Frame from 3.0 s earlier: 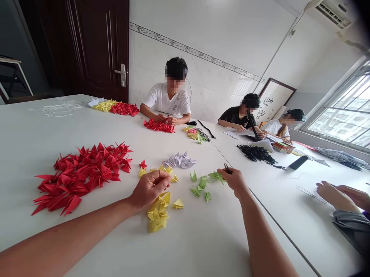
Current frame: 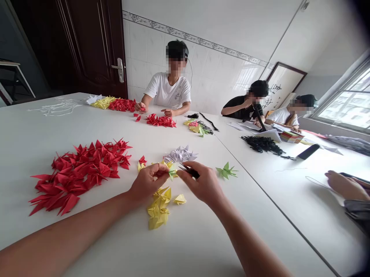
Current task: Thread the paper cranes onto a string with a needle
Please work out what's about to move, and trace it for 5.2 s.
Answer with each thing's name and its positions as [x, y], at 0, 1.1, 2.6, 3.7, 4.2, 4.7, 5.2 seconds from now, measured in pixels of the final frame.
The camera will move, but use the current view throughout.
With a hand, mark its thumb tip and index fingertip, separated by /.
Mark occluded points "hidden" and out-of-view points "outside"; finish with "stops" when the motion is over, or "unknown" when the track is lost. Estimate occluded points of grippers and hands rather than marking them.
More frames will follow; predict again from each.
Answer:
black thread snips: [190, 172] [229, 165] [185, 175] [187, 180] stops
green paper crane: [172, 172] [206, 177] stops
green paper crane: [223, 172] [224, 171] [173, 170] [176, 178] stops
right hand: [180, 173]/[180, 169] [226, 168]/[229, 171] [183, 176]/[181, 181] [182, 181]/[190, 195] stops

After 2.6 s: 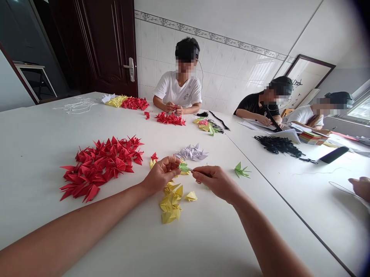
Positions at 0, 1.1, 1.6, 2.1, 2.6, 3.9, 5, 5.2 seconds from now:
black thread snips: [197, 172] [199, 177] [199, 178] [199, 178] [198, 177] [238, 163] [245, 163] [243, 157]
green paper crane: [184, 167] [187, 175] [187, 176] [188, 176] [187, 176] [221, 179] stops
green paper crane: [239, 170] [239, 170] [239, 170] [239, 170] [239, 170] [235, 171] [239, 170] [230, 161]
left hand: [183, 170]/[181, 164] [184, 176]/[184, 173] [184, 178]/[184, 174] [184, 178]/[185, 175] [185, 177]/[185, 174] [183, 175]/[185, 174] stops
right hand: [195, 173]/[192, 178] [194, 178]/[202, 192] [193, 179]/[202, 191] [194, 179]/[204, 190] [194, 179]/[201, 190] [234, 163]/[234, 163] [240, 163]/[241, 160] [231, 157]/[232, 159]

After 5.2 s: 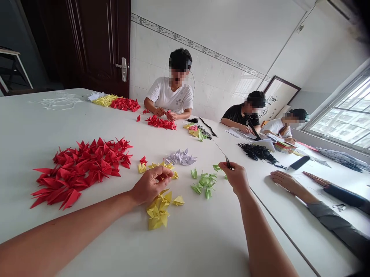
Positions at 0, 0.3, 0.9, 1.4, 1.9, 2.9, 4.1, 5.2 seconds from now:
black thread snips: [228, 163] [191, 172] [191, 175] [187, 179] [187, 178] [189, 175] [239, 172] [186, 181]
green paper crane: [217, 167] [177, 179] [175, 175] [175, 175] [176, 175] [175, 175] [213, 179] hidden
green paper crane: [230, 178] [230, 178] [230, 178] [230, 178] [230, 178] [230, 178] [229, 176] [175, 177]
right hand: [218, 163]/[219, 165] [180, 173]/[181, 177] [185, 176]/[181, 173] [183, 179]/[178, 177] [183, 179]/[178, 177] [185, 175]/[182, 171] [234, 175]/[235, 175] [181, 181]/[179, 184]

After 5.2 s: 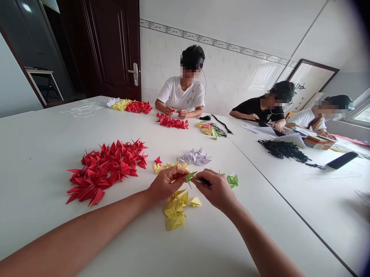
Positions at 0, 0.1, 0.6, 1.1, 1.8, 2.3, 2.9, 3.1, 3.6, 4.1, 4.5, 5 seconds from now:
black thread snips: [202, 181] [202, 181] [209, 176] [193, 175] hidden hidden [205, 180] [206, 180] [218, 174] [223, 169] [208, 174] [202, 186]
green paper crane: [190, 177] [191, 176] [188, 173] [188, 174] [190, 177] [189, 178] [190, 188] [190, 188] [207, 172] hidden hidden hidden
bunch of yellow paper cranes: [176, 211] [176, 211] [176, 211] [176, 211] [176, 211] [176, 211] [176, 211] [176, 211] [176, 211] [176, 211] [184, 198] [183, 185]
left hand: [187, 179]/[190, 174] [187, 179]/[190, 173] [188, 176]/[185, 172] [184, 177]/[186, 173] [185, 177]/[188, 175] [186, 180]/[191, 171] [186, 177]/[187, 175] [184, 175]/[185, 172] [180, 173]/[183, 171] [170, 193]/[174, 176] [190, 217]/[194, 195] [191, 197]/[194, 180]
right hand: [197, 181]/[194, 184] [197, 181]/[194, 184] [199, 175]/[197, 176] [194, 177]/[199, 183] [194, 179]/[200, 188] [193, 180]/[200, 188] [199, 178]/[197, 174] [199, 181]/[195, 178] [213, 176]/[208, 176] [217, 167]/[217, 167] [213, 175]/[210, 174] [200, 183]/[196, 175]

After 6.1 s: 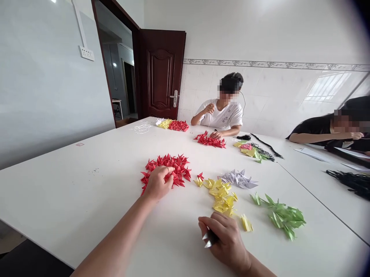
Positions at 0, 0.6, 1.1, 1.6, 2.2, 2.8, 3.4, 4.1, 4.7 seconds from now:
black thread snips: [209, 238] [211, 222] [216, 215] [216, 206] [211, 208] [212, 208] [214, 208] [213, 207] [213, 210]
red paper crane: [168, 176] [188, 183] [206, 197] [204, 198] [202, 201] [201, 199] [203, 200] [203, 200] [204, 196]
left hand: [172, 174]/[176, 170] [190, 183]/[191, 184] [204, 194]/[202, 196] [203, 195]/[200, 191] [200, 196]/[200, 192] [200, 196]/[201, 191] stops
right hand: [205, 222]/[199, 222] [204, 230]/[201, 209] [207, 216]/[204, 209] [208, 206]/[203, 200] [204, 206]/[199, 202] [207, 204]/[202, 204] [208, 204]/[203, 207] [208, 204]/[204, 210] [207, 209]/[202, 204]

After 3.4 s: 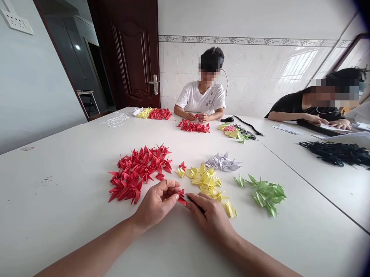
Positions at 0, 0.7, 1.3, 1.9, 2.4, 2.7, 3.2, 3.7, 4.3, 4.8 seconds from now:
black thread snips: [194, 203] [193, 202] [192, 207] [185, 215] [183, 218] [185, 217] [192, 205] [187, 205] [187, 206] [192, 204]
red paper crane: [160, 176] [160, 176] [160, 176] [160, 178] [166, 184] [171, 191] [176, 201] [179, 206] [179, 207] [175, 194]
left hand: [179, 195]/[180, 187] [179, 196]/[180, 189] [179, 196]/[182, 188] [157, 179]/[164, 173] [161, 184]/[167, 182] [167, 192]/[172, 190] [173, 203]/[174, 204] [177, 208]/[177, 207] [177, 209]/[178, 208] [174, 198]/[173, 195]
right hand: [187, 200]/[183, 204] [188, 201]/[184, 207] [185, 208]/[181, 202] [180, 220]/[176, 211] [180, 224]/[174, 216] [180, 221]/[176, 216] [189, 206]/[184, 204] [189, 208]/[188, 210] [188, 209]/[188, 213] [190, 206]/[187, 203]

